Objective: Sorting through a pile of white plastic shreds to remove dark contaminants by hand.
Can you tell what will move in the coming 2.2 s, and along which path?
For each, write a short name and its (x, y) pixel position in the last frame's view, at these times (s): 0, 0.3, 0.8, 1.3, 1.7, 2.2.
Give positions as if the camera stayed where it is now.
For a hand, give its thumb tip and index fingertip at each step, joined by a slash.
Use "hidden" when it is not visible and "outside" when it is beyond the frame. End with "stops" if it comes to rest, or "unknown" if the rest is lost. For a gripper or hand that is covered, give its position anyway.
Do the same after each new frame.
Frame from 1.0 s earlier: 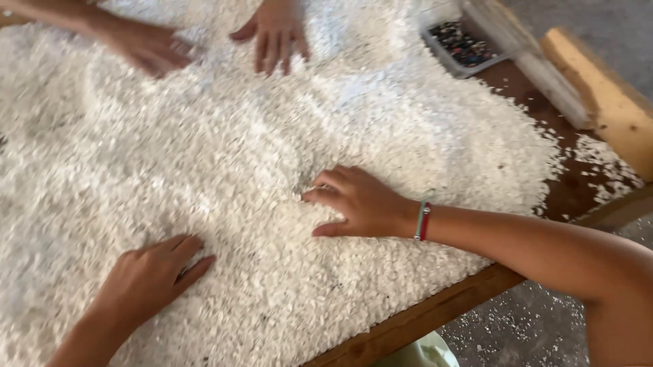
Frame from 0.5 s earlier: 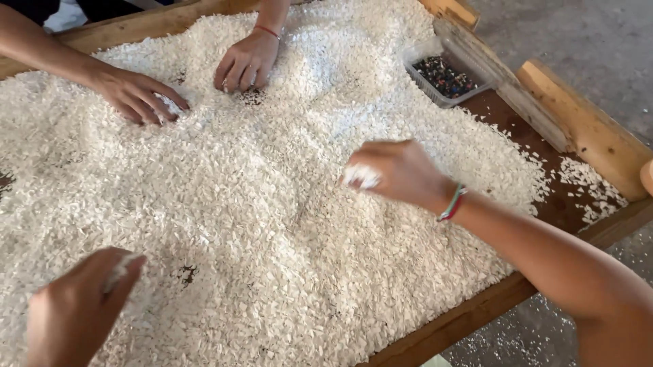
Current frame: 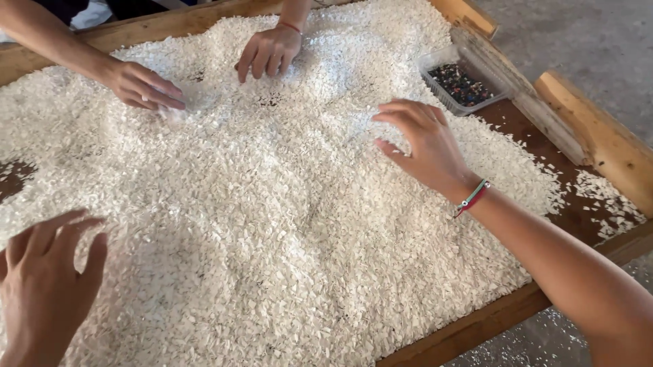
handful of white plastic shreds: (374, 169) (375, 163) (376, 154) (407, 127) hidden hidden
left hand: (104, 240)/(99, 222) (125, 245)/(105, 215) (124, 248)/(107, 222) (91, 234)/(81, 262) (123, 250)/(109, 238) (143, 242)/(121, 229)
right hand: (375, 141)/(374, 120) (364, 167)/(367, 129) (365, 169)/(367, 136) (388, 127)/(396, 128) (358, 176)/(358, 135) (349, 177)/(361, 151)

